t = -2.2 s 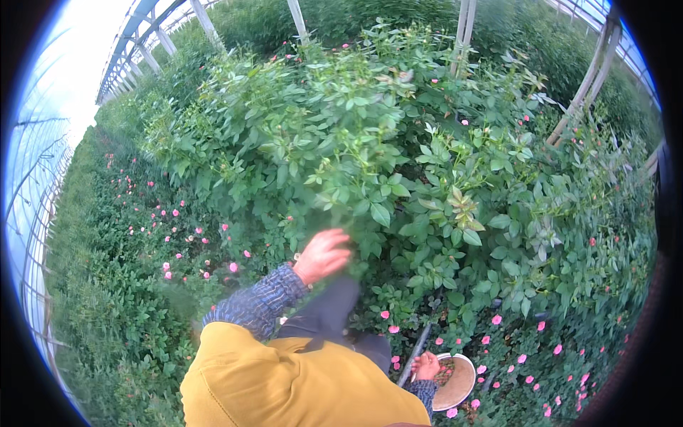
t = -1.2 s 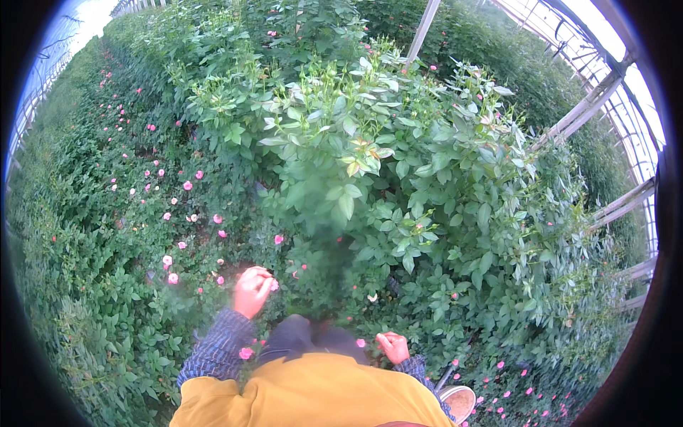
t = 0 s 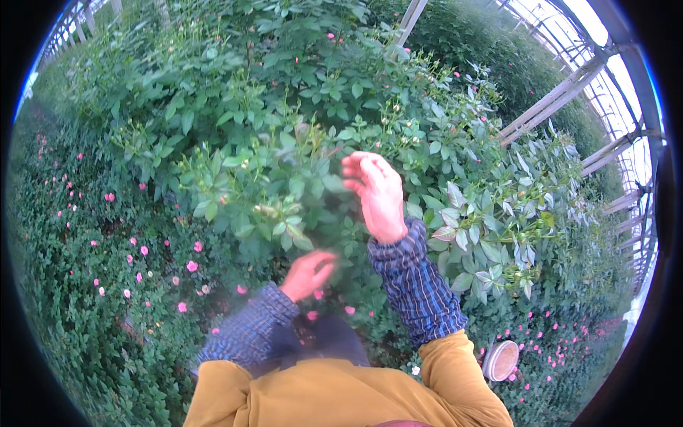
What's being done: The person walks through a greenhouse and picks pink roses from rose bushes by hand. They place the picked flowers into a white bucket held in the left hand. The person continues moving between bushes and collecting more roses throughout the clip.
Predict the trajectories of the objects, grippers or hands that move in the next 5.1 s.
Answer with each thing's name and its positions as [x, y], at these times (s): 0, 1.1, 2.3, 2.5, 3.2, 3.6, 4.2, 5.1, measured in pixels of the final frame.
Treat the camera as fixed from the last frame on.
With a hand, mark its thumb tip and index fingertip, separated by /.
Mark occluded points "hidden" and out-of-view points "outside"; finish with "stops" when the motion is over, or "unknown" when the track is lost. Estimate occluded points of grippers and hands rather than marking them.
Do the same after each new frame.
left hand: [330, 270]/[332, 261] [343, 155]/[336, 139] [360, 152]/[363, 146] [358, 157]/[360, 153] [356, 168]/[359, 162] [354, 171]/[358, 166] [353, 178]/[356, 173] [358, 190]/[361, 186]
right hand: [364, 166]/[354, 162] [402, 70]/[411, 68] [407, 86]/[407, 86] [406, 84]/[407, 83] [413, 85]/[416, 83] [415, 86]/[418, 84] [425, 96]/[427, 97] [428, 107]/[434, 102]

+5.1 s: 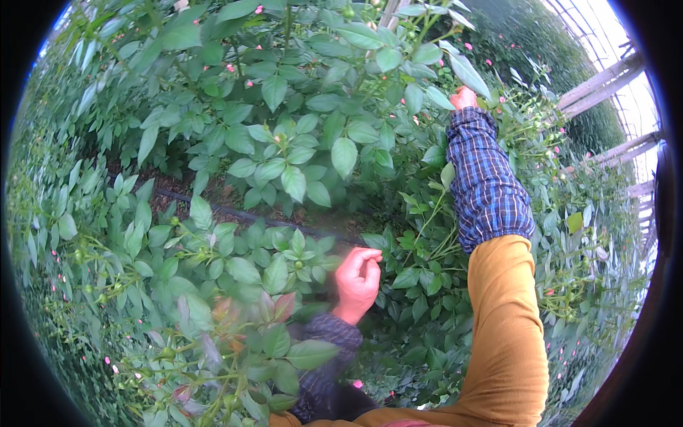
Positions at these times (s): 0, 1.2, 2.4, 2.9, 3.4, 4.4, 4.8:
handful of rose buds: hidden hidden hidden hidden [422, 243] [477, 268] [504, 252]
left hand: [372, 258]/[378, 252] [350, 270]/[353, 265] [323, 244]/[319, 234] [236, 189]/[235, 182] [267, 199]/[267, 198] [403, 190]/[403, 191] [420, 192]/[418, 193]
right hand: [452, 95]/[459, 89] [329, 27]/[323, 23] outside unknown

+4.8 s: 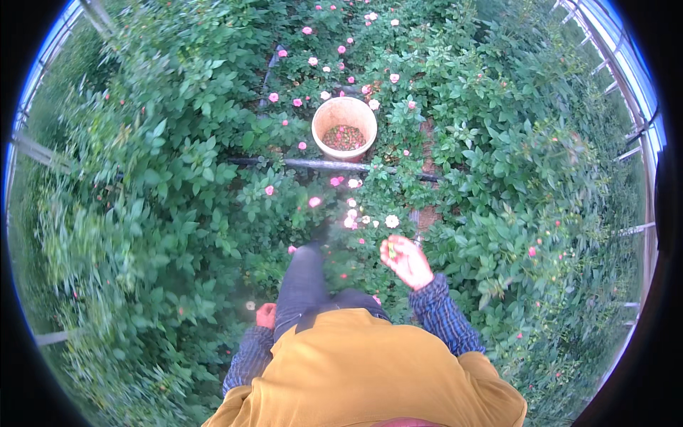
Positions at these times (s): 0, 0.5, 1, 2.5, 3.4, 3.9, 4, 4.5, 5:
white plastic bucket: [344, 127] [344, 127] [353, 132] [374, 9] [377, 14] [375, 4] stops
left hand: [275, 306]/[275, 305] [264, 266]/[267, 271] [273, 255]/[278, 265] [291, 116]/[292, 123] [369, 64]/[372, 68] [365, 69]/[368, 73] [358, 72]/[361, 76] [289, 42]/[285, 44] [262, 26]/[263, 35]
right hand: [396, 245]/[391, 238] [379, 143]/[375, 142] [372, 153]/[380, 157] [408, 31]/[407, 35] [379, 25]/[378, 29] outside outside outside outside

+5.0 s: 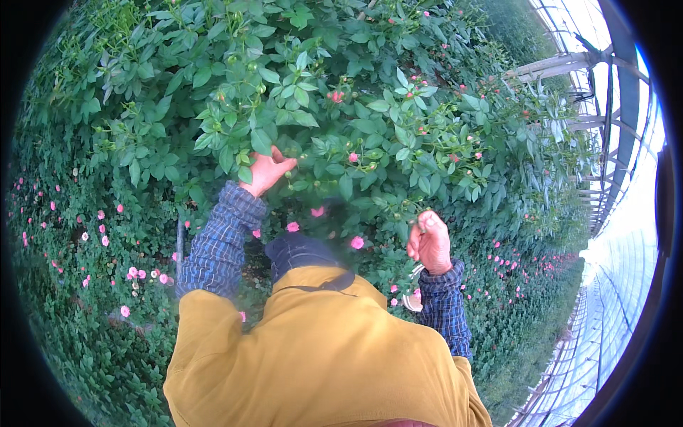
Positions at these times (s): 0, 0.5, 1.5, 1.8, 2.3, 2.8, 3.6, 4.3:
handful of green and pink rose buds: [420, 227] hidden hidden hidden [415, 245] [424, 232] [436, 211] [424, 165]
handful of pink rose buds: hidden hidden hidden hidden [308, 85] [347, 115] hidden hidden
left hand: [293, 162]/[279, 164] [286, 164]/[286, 154] [335, 101]/[339, 80] [324, 84]/[323, 70] [314, 87]/[304, 85] [355, 103]/[358, 108] [426, 127]/[419, 130] [418, 156]/[415, 154]
right hand: [426, 218]/[419, 223] [352, 165]/[361, 148] [355, 224]/[349, 232] [359, 241]/[355, 242] [420, 234]/[419, 221] [448, 160]/[453, 155] [449, 199]/[434, 199] [428, 157]/[431, 146]

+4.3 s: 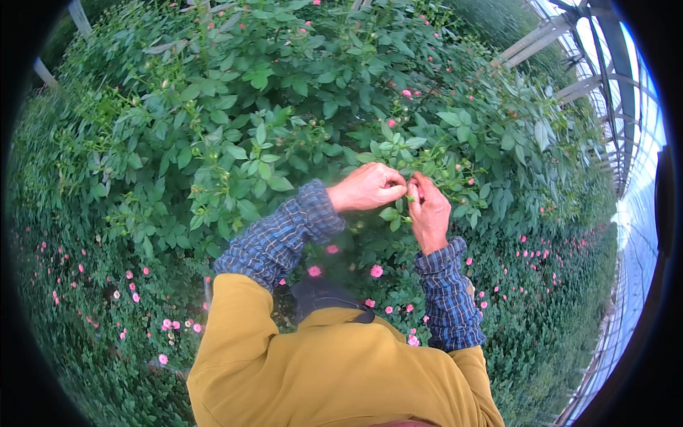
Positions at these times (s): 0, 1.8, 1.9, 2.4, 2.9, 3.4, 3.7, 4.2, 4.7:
handful of green and pink rose buds: [412, 196] [428, 283] [427, 285] [414, 294] [405, 293] hidden hidden hidden [525, 163]
handful of pink rose buds: hidden [216, 60] [225, 57] [224, 53] [222, 49] [220, 43] [232, 200] [330, 170] [387, 155]
left hand: [401, 190]/[401, 187] [225, 49]/[232, 48] [227, 41]/[234, 37] [245, 27]/[242, 24] [234, 38]/[233, 38] [224, 27]/[233, 23] [229, 152]/[231, 178] [320, 281]/[317, 275] [387, 130]/[390, 131]
right hand: [414, 187]/[416, 175] [436, 272]/[433, 272] [433, 276]/[431, 274] [421, 286]/[418, 282] [412, 282]/[409, 278] [509, 151]/[507, 138] [507, 99]/[506, 98] [495, 97]/[497, 98] [533, 139]/[519, 142]

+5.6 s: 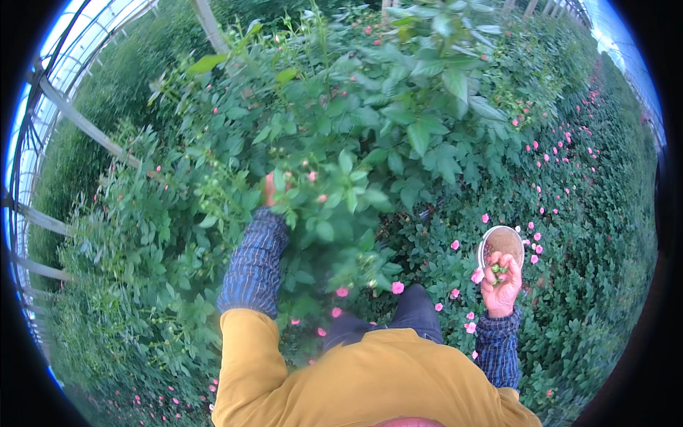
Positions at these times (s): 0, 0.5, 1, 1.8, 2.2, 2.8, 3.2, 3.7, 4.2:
handful of green and pink rose buds: [497, 272] [499, 234] [507, 224] [511, 213] hidden hidden hidden hidden hidden
left hand: [286, 172]/[292, 166] [273, 191]/[268, 187] [270, 192]/[263, 193] [278, 202]/[273, 203] [257, 201]/[263, 208] [335, 261]/[357, 275] [462, 102]/[450, 79] [412, 68]/[403, 52] [395, 62]/[385, 61]
right hand: [512, 259]/[505, 266] [500, 214]/[498, 229] [507, 206]/[507, 220] [511, 196]/[504, 200] [501, 111]/[499, 95] [480, 104]/[476, 95] [486, 125]/[487, 118] [504, 160]/[504, 157] [520, 142]/[517, 131]

